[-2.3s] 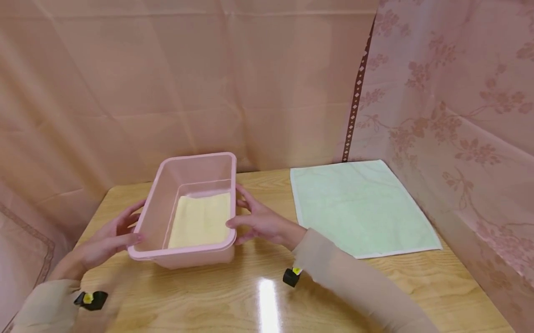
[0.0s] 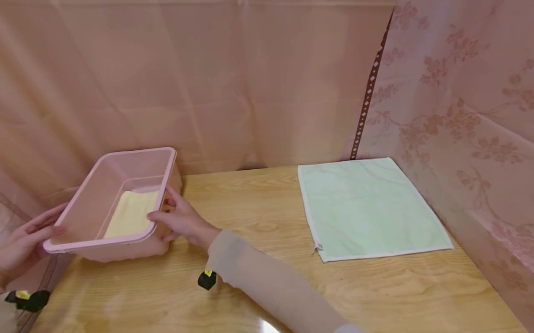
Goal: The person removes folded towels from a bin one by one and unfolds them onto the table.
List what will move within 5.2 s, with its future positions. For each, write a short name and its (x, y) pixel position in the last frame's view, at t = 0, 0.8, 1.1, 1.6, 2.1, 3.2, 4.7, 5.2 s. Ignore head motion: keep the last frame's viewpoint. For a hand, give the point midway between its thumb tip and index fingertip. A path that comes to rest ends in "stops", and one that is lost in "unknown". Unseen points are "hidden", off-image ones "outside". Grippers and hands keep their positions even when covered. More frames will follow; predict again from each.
pink plastic bin: (120, 204) (118, 196) (118, 196) (116, 199) (114, 197) (116, 194) (112, 195) (112, 195)
left hand: (67, 216) (68, 208) (69, 208) (88, 172) (120, 162) (147, 188) stops
right hand: (154, 197) (151, 191) (153, 192) (149, 197) (137, 207) stops

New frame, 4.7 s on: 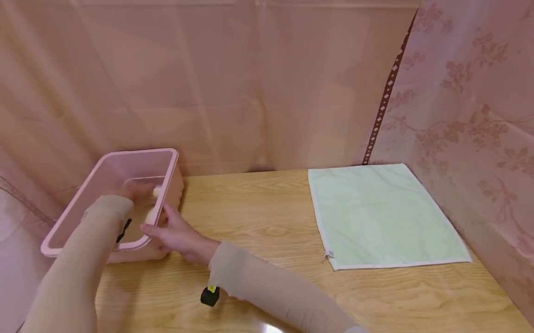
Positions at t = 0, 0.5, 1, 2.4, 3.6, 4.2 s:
pale yellow towel: (138, 216) (137, 216) (137, 214) (130, 192) (109, 161) (164, 136)
left hand: (151, 192) (152, 195) (154, 190) (145, 172) (117, 130) (149, 100)
right hand: (146, 214) (146, 215) (146, 213) (144, 211) (175, 185) (221, 147)

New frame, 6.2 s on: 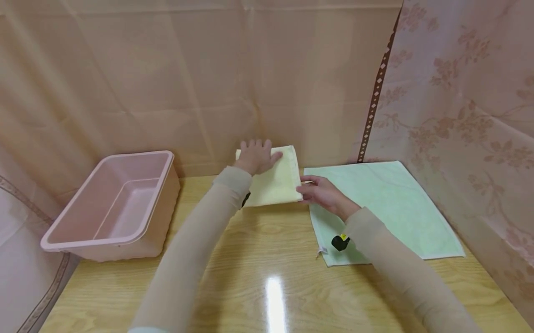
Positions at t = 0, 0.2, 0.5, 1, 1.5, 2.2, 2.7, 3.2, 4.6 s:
pale yellow towel: (270, 178) (273, 180) (273, 182) (275, 184) (277, 188) stops
left hand: (276, 151) (278, 155) (280, 156) (280, 159) (282, 163) (289, 171) (298, 193) (298, 198) (298, 190)
right hand: (298, 184) (300, 187) (300, 188) (300, 189) (301, 188) (306, 181) (303, 193) (303, 197) (304, 193)

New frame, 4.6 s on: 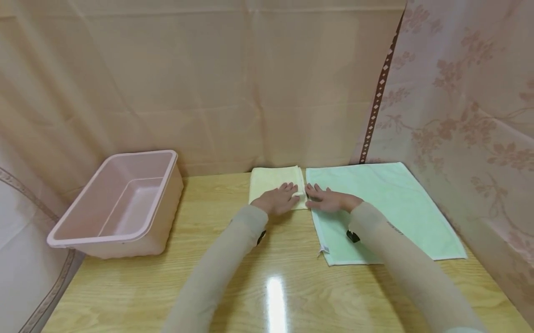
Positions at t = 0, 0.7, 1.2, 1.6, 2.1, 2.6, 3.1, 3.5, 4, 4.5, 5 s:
pale yellow towel: (278, 189) (277, 188) (277, 188) (277, 188) (274, 189) (275, 189) (262, 189) (251, 191) stops
left hand: (300, 190) (300, 187) (298, 185) (290, 179) (263, 182) (265, 174) (228, 179) (203, 189) (231, 186) (239, 189) (240, 190)
right hand: (306, 193) (305, 189) (304, 190) (304, 190) (304, 190) (288, 189) (287, 191) (287, 190) (285, 189) (276, 187) (279, 188)

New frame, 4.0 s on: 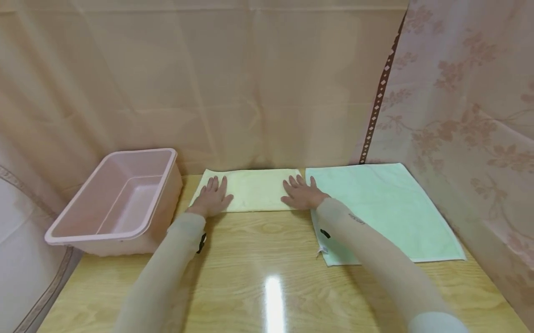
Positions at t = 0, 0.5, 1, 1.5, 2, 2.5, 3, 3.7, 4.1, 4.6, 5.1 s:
left hand: (230, 185) (238, 188) (239, 190) (210, 177) (210, 177) (218, 174) (221, 175) (224, 177) (231, 178) (235, 182) (235, 183)
right hand: (284, 189) (276, 187) (278, 187) (298, 177) (295, 178) (292, 180) (293, 177) (288, 178) (282, 182) (276, 180) (276, 181)

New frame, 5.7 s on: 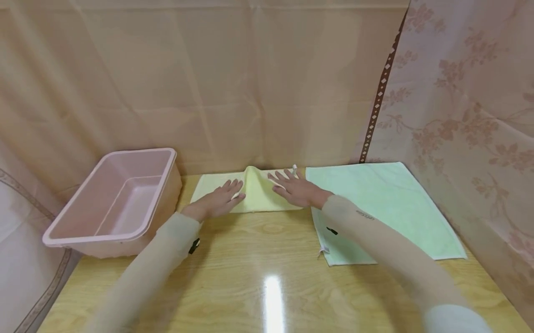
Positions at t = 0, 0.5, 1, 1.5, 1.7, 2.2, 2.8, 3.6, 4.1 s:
pale yellow towel: (250, 191) (249, 202) (247, 211) (246, 218) stops
left hand: (244, 189) (234, 238) (213, 253) (204, 262) (205, 257) (219, 237) (221, 248) (230, 207) (231, 206)
right hand: (271, 183) (281, 225) (292, 233) (296, 247) (290, 241) (284, 228) unknown

